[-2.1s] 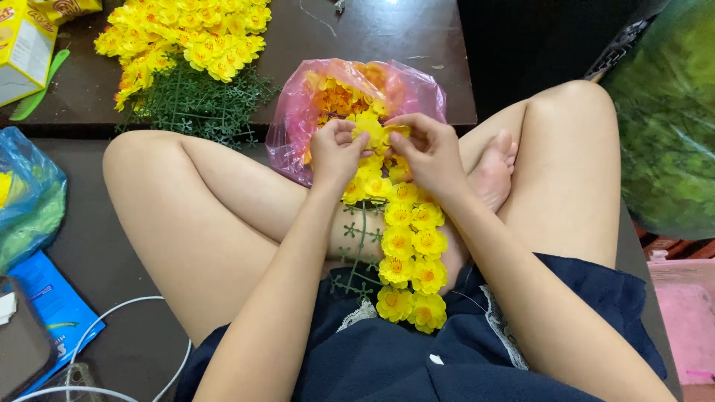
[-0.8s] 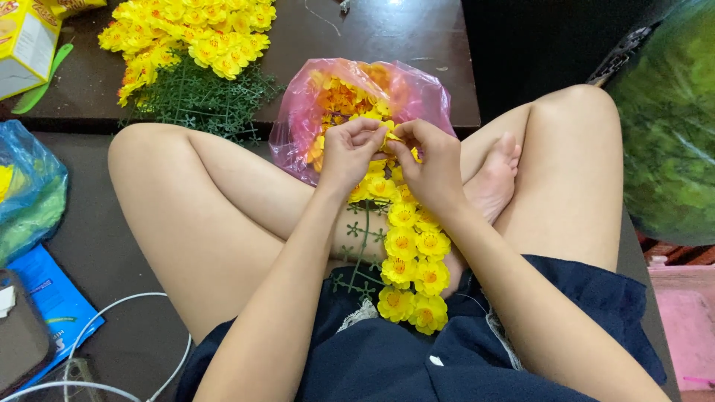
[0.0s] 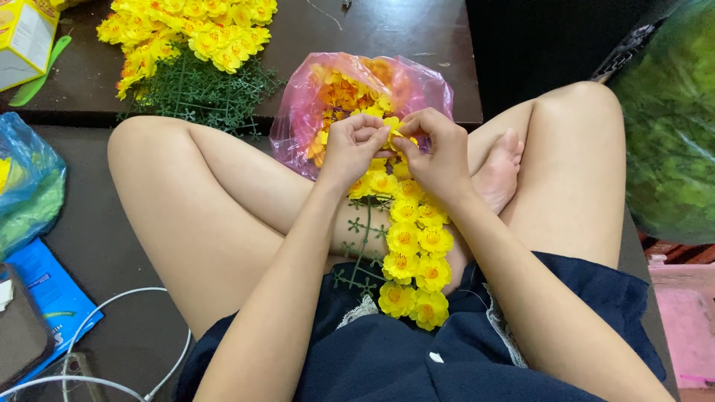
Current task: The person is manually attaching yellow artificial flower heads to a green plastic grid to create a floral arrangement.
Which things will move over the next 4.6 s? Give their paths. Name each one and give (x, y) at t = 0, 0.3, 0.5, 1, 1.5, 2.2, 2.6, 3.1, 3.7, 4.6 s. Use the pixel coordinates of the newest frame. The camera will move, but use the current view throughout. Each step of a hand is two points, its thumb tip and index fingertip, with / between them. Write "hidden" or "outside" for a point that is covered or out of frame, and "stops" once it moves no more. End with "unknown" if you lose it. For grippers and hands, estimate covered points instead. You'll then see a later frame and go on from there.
green plastic grid with yellow flowers: (399, 236) (399, 236) (399, 236) (399, 236) (399, 236) (400, 218) (402, 221) (402, 224) (404, 226) (405, 231)
yellow artificial flower head: (394, 134) (394, 138) (394, 137) (402, 129) (407, 132) (380, 170) (382, 173) (387, 175) stops
left hand: (387, 127)/(386, 127) (389, 134)/(390, 131) (388, 134)/(390, 130) (387, 128)/(380, 123) (361, 203)/(347, 200) (371, 164)/(364, 151) (378, 163)/(375, 153) (381, 166)/(383, 159) (374, 170)/(381, 165) (383, 177)/(382, 167)
right hand: (396, 139)/(401, 135) (397, 142)/(402, 141) (400, 141)/(405, 138) (391, 130)/(398, 123) (394, 140)/(406, 123) (384, 184)/(390, 166) (389, 178)/(390, 167) (388, 178)/(389, 170) (392, 180)/(392, 170) (391, 180)/(399, 165)

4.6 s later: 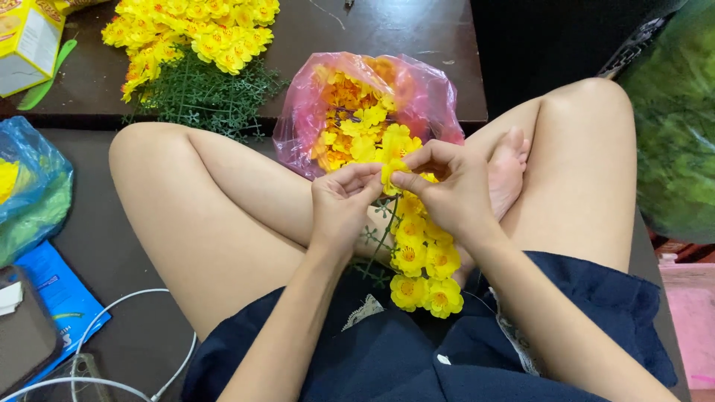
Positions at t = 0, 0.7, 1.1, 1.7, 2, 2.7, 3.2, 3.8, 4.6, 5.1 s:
yellow artificial flower head: (393, 175) (365, 209) stops
yellow artificial flower head: hidden hidden hidden hidden hidden (395, 135) (395, 134) (399, 132) (408, 127) (397, 130)
left hand: (384, 177)/(383, 166) (330, 133)/(327, 116) (337, 131)/(344, 121) (346, 117)/(338, 114) (358, 116)/(356, 114) (386, 133)/(385, 127) (386, 134)/(391, 130) (386, 129)/(389, 114) (370, 130)/(364, 124) (367, 125)/(365, 110)
right hand: (393, 180)/(401, 164) (364, 108)/(364, 105) (373, 96)/(378, 97) (417, 125)/(415, 134) (409, 126)/(411, 135) (399, 146)/(401, 133) (398, 146)/(400, 140) (397, 138)/(404, 127) (404, 134)/(416, 120) (389, 149)/(395, 130)

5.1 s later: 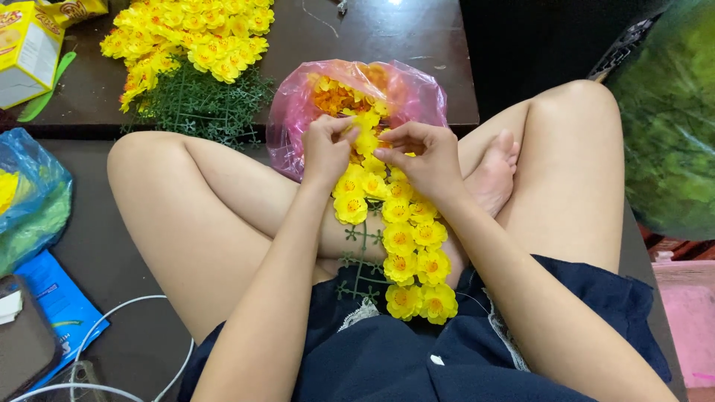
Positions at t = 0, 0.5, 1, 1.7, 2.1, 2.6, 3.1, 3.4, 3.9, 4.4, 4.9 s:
yellow artificial flower head: (384, 136) (379, 135) (381, 139) (386, 143) (385, 142) (390, 146) (389, 145) (393, 143) (428, 118) (403, 130) (409, 126)
left hand: (356, 131)/(354, 117) (374, 137)/(373, 126) (377, 140)/(377, 128) (379, 143)/(384, 132) (377, 147)/(382, 135) (377, 149)/(384, 139) (374, 150)/(387, 137) (382, 154)/(375, 140) (376, 121)/(374, 118) (364, 132)/(343, 131) (373, 133)/(345, 132)
right hand: (377, 154)/(382, 136) (378, 155)/(381, 138) (380, 157)/(383, 142) (385, 155)/(386, 144) (387, 152)/(389, 142) (387, 153)/(392, 145) (380, 157)/(391, 132) (391, 150)/(394, 138) (418, 116)/(425, 102) (380, 145)/(396, 114) (389, 140)/(405, 113)

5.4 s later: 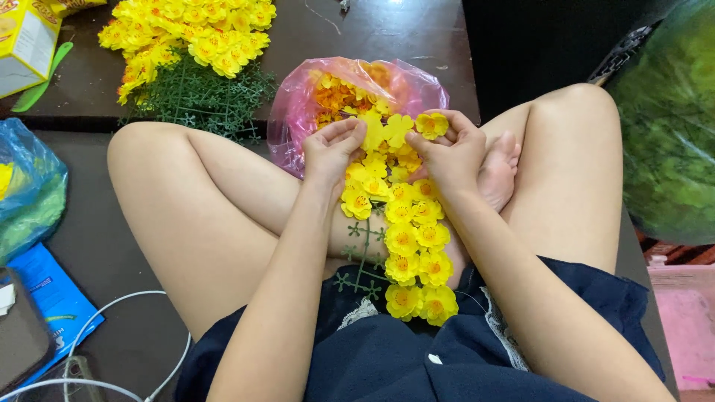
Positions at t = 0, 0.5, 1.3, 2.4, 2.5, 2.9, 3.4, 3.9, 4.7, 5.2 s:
green plastic grid with yellow flowers: (398, 238) (398, 238) (398, 238) (398, 238) (398, 238) (398, 238) (401, 224) stops
yellow artificial flower head: (356, 203) (356, 203) (356, 203) (356, 203) (356, 203) (356, 203) (370, 181) (361, 180) (361, 183) (369, 185)
yellow artificial flower head: (431, 125) (395, 138) (384, 131) (397, 130) (397, 129) (410, 127) (433, 128) (409, 179) (398, 188) (403, 181)
left hand: (367, 122)/(357, 125) (369, 138)/(355, 135) (378, 126)/(374, 123) (380, 129)/(384, 131) (381, 130)/(384, 134) (352, 138)/(339, 154) (391, 182)/(377, 184) (385, 181)/(378, 168) (382, 187)/(384, 160) (390, 189)/(390, 162)
right hand: (406, 133)/(426, 113) (382, 144)/(383, 127) (382, 147)/(386, 135) (393, 127)/(401, 122) (394, 129)/(398, 125) (411, 126)/(415, 121) (429, 131)/(435, 121) (406, 191)/(413, 165) (399, 196)/(407, 187) (408, 190)/(411, 182)

